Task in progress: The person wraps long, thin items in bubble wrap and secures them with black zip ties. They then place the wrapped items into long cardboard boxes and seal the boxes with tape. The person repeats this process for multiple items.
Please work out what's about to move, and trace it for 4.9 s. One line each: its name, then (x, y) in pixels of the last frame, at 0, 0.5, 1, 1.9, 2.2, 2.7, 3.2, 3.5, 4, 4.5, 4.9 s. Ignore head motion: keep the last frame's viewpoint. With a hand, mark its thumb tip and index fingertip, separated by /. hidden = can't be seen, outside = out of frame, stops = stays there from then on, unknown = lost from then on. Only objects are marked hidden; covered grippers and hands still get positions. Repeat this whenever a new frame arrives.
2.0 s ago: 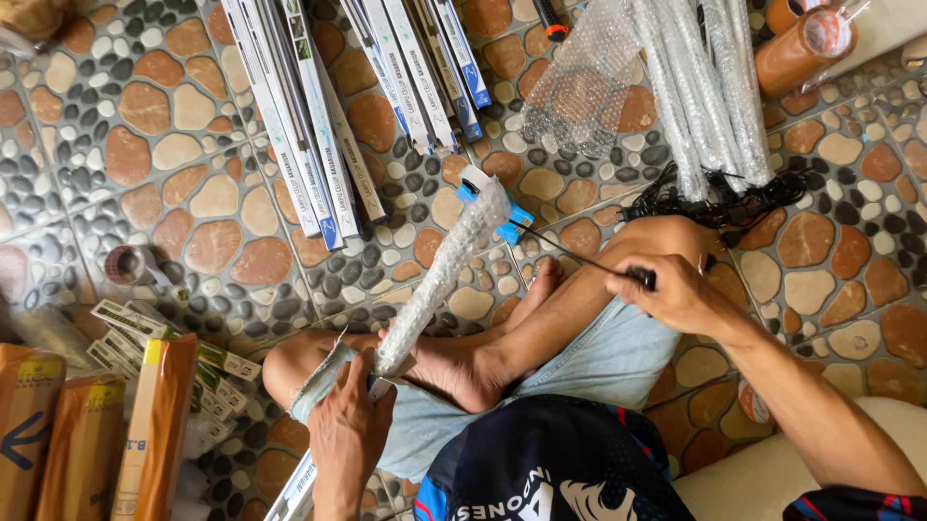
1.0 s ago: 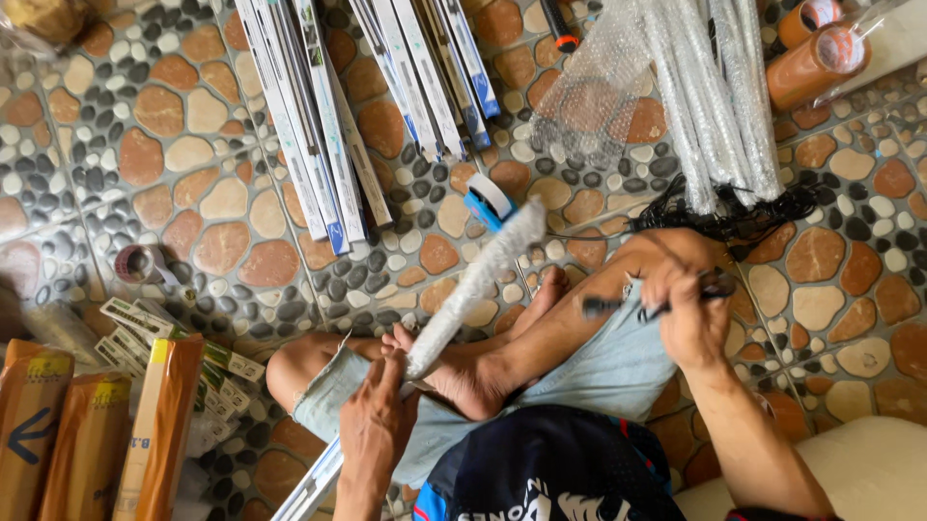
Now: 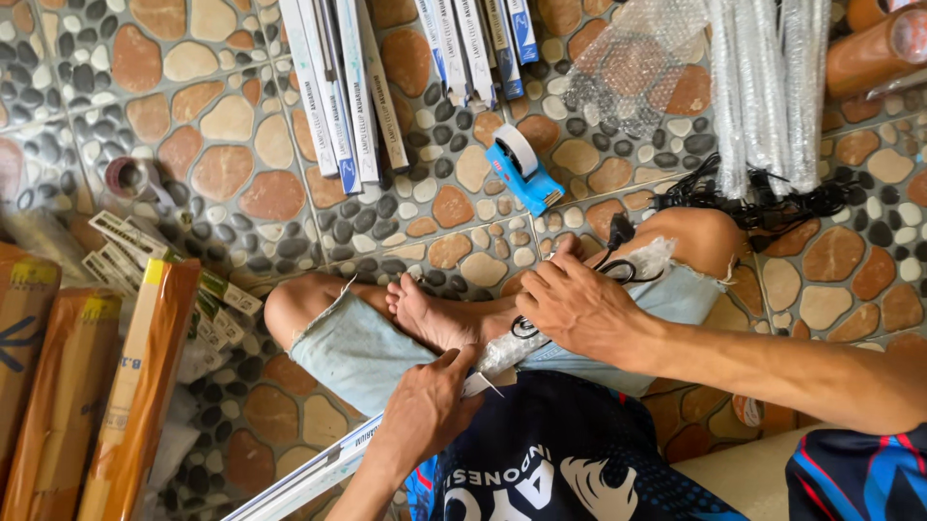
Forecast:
long white and blue lamp box: (316, 478) (294, 448) (285, 477) (270, 410) (271, 407) (264, 433) (244, 430) (249, 427) (188, 447) (269, 498) (293, 511)
bubble-wrapped tube lamp with black cord: (529, 336) (553, 343) (569, 346) (574, 355) (577, 355) (556, 351) (541, 378) (540, 386) (526, 413) (532, 435) (559, 457)
left hand: (481, 407)/(477, 364) (498, 397)/(489, 303) (495, 365)/(507, 310) (498, 383)/(485, 366) (497, 387)/(483, 368) (480, 375)/(479, 371) (475, 381)/(476, 390) (480, 379)/(479, 386) (473, 397)/(472, 414) (473, 443)/(473, 429) (515, 459)/(511, 441)
right hand: (538, 298)/(544, 311) (527, 336)/(525, 343) (522, 334)/(507, 317) (538, 358)/(527, 354) (529, 362)/(524, 355) (535, 359)/(519, 348) (524, 389)/(519, 381) (543, 413)/(534, 381) (522, 445)/(518, 411) (546, 485)/(529, 421) (591, 474)/(569, 452)

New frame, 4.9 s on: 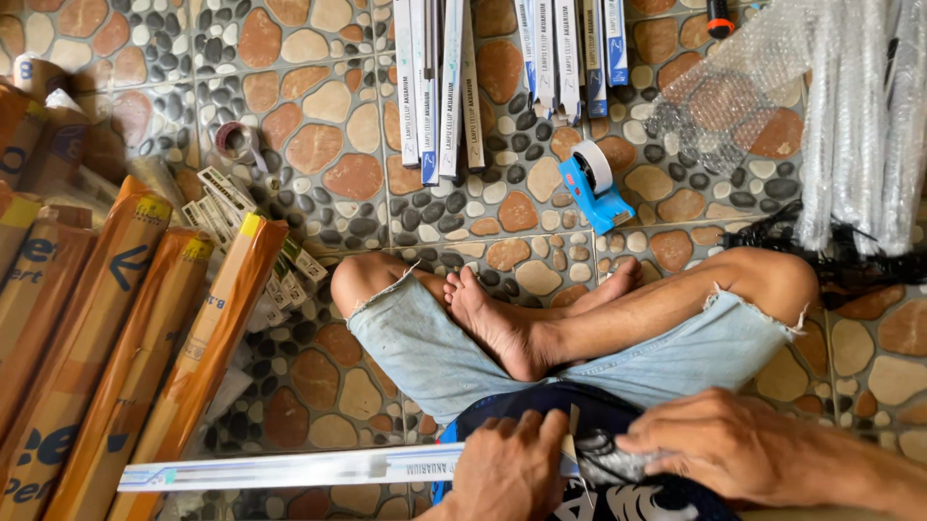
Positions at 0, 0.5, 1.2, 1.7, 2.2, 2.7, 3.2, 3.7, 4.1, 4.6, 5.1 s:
long white and blue lamp box: (348, 466) (359, 475) (385, 456) (447, 393) (440, 410) (442, 372) (443, 358) (438, 352) (433, 349) (403, 355) (476, 77)
bubble-wrapped tube lamp with black cord: (616, 463) hidden hidden (635, 375) hidden hidden hidden hidden hidden hidden hidden
left hand: (561, 464)/(560, 445) (592, 459)/(575, 470) (608, 485)/(599, 457) (581, 410)/(575, 377) (580, 447)/(579, 423) (605, 396)/(575, 352) (589, 332)/(578, 320) (572, 324)/(567, 307) (562, 319)/(571, 277) (503, 342)/(519, 310) (500, 207)/(476, 178)
right hand: (647, 485)/(626, 460) (620, 482)/(622, 481) (593, 455)/(574, 431) (656, 402)/(646, 378) (601, 441)/(637, 442) (591, 375)/(597, 367) (611, 329)/(601, 308) (573, 338)/(576, 319) (583, 311)/(583, 307) (549, 324)/(530, 306) (552, 250)/(575, 251)

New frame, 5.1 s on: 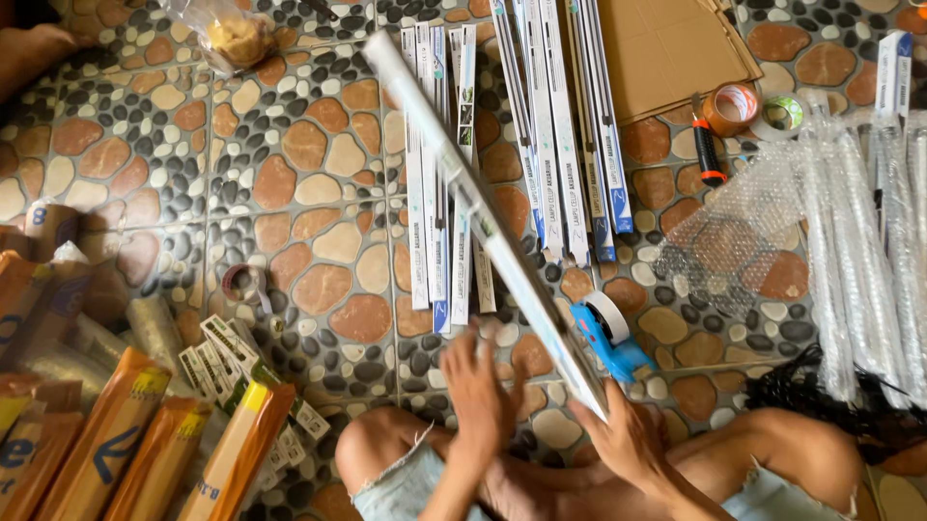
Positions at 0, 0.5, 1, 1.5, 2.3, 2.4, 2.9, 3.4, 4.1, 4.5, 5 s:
long white and blue lamp box: (485, 224) (472, 146) (453, 160) stops
long white and blue lamp box: hidden (578, 123) (589, 121) (500, 272) outside outside outside (416, 514) outside stops
long white and blue lamp box: hidden hidden (582, 121) (491, 280) outside outside stops
bubble-wrapped tube lamp with black cord: hidden hidden hidden hidden (865, 260) (865, 260) (861, 310) (798, 365) (633, 511) (634, 496) (595, 501)
left hand: (520, 376)/(493, 345) (476, 264)/(420, 243) (442, 292)/(384, 277) (500, 449)/(468, 425) outside/(476, 520) outside/(467, 507) (558, 476)/(579, 436) (517, 450)/(497, 431) (436, 418)/(470, 369) (437, 352)/(446, 362) (452, 406)/(471, 363)
right hand: (574, 413)/(597, 411) (485, 268)/(479, 241) (540, 227)/(591, 189) (621, 463)/(595, 378) (802, 328)/(796, 322) (794, 340)/(837, 327) (861, 406)/(853, 404) unknown

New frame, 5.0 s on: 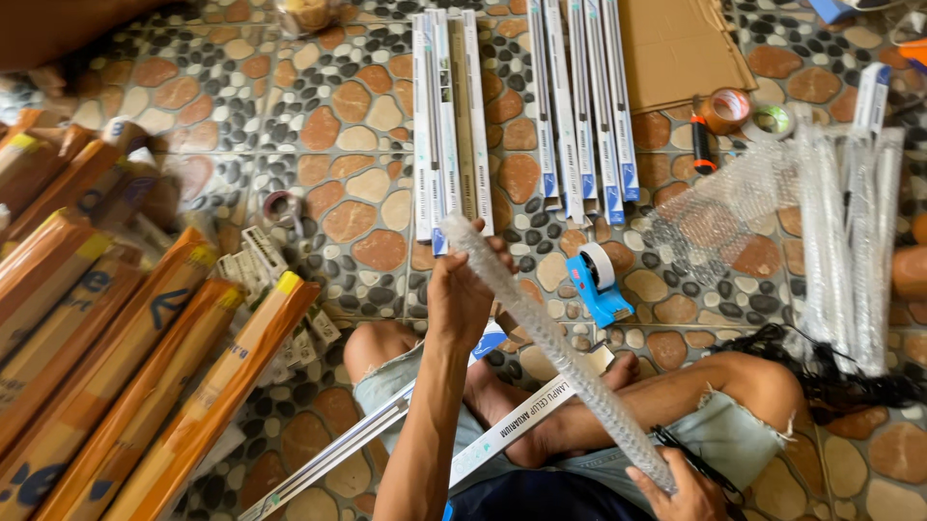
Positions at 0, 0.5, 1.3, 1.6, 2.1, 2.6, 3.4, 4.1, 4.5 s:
bubble-wrapped tube lamp with black cord: (562, 355) (556, 388) (546, 378) (567, 394) (562, 423) (573, 435) (722, 426) (688, 425) (676, 413)
left hand: (460, 261)/(478, 236) (472, 255)/(480, 276) (472, 248)/(483, 258) (485, 249)/(495, 267) (477, 264)/(488, 299) (500, 284)/(512, 305) (520, 319)/(513, 357) (535, 356)/(535, 340) (519, 325)/(518, 342)
right hand: (632, 487)/(652, 467) (643, 314)/(646, 309) (624, 322)/(636, 327) (485, 312)/(513, 313) (489, 321)/(507, 303) (519, 332)/(518, 321) (550, 363)/(571, 368) (572, 358)/(573, 391) (550, 369)/(560, 357)

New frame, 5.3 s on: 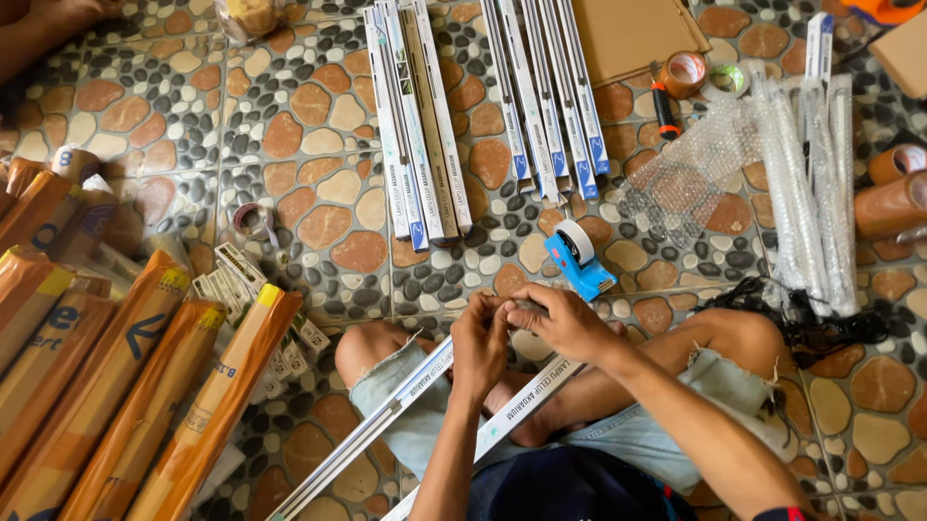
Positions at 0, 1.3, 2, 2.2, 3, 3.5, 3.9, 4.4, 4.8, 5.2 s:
long white and blue lamp box: (380, 420) (380, 420) (357, 470) (363, 486) (353, 505) (369, 489) (380, 494) (368, 497) (365, 481) (354, 510)
bubble-wrapped tube lamp with black cord: (659, 379) (656, 390) (681, 367) (678, 371) (660, 389) (687, 372) (605, 388) (557, 400) (539, 372) (531, 392)
left hand: (509, 309)/(512, 315) (530, 332)/(502, 305) (510, 409)/(495, 380) (512, 421)/(499, 397) (510, 461)/(502, 443) (529, 456)/(515, 438) (551, 445)/(537, 410) (501, 462)/(495, 423) (480, 419)/(488, 394) (485, 434)/(498, 408)
right hand: (506, 316)/(509, 313) (530, 331)/(540, 306) (519, 397)/(508, 373) (522, 411)/(510, 388) (527, 464)/(521, 410) (730, 379)/(692, 369) (574, 396)/(552, 385) (649, 381)/(645, 367) (704, 316)/(699, 324) (596, 348)/(615, 352)

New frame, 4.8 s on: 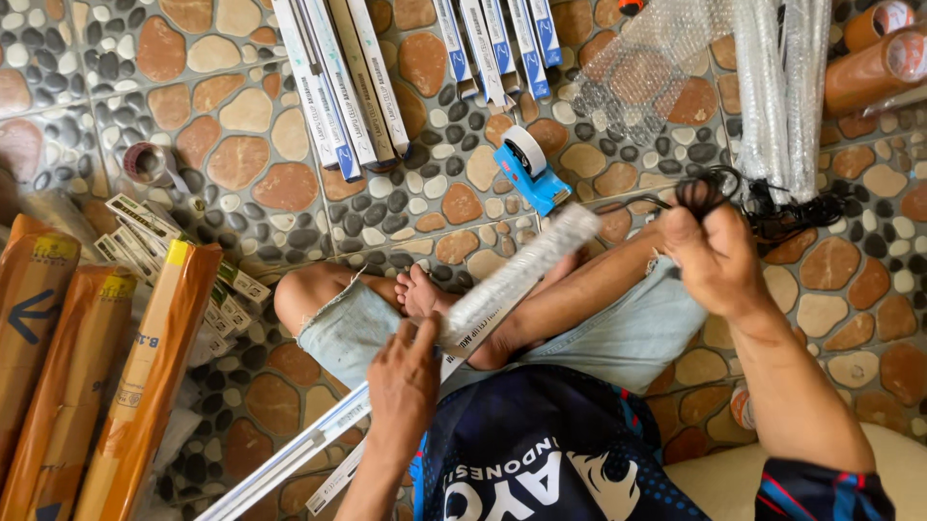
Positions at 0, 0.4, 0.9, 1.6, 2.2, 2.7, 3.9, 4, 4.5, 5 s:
long white and blue lamp box: (311, 439) (295, 472) (304, 444) (302, 455) (268, 482) (310, 488) (291, 497) (284, 477) (295, 487) (278, 461)
bubble-wrapped tube lamp with black cord: (485, 307) (475, 330) (470, 301) (530, 340) (545, 362) (558, 358) (553, 411) (553, 413) (556, 425) (544, 427)
left hand: (431, 359)/(436, 333) (435, 374)/(445, 347) (405, 365)/(410, 329) (473, 394)/(474, 361) (492, 416)/(483, 344) (504, 417)/(483, 361) (529, 443)/(492, 415) (521, 440)/(492, 420) (514, 441)/(489, 435) (489, 409)/(489, 430)
right hand: (656, 230)/(652, 237) (538, 280)/(559, 281) (639, 258)/(659, 259) (564, 332)/(552, 304) (525, 358)/(515, 360) (517, 356)/(522, 365) (570, 365)/(563, 371) (558, 379)/(567, 392) (586, 443)/(537, 398) (541, 443)/(540, 410)

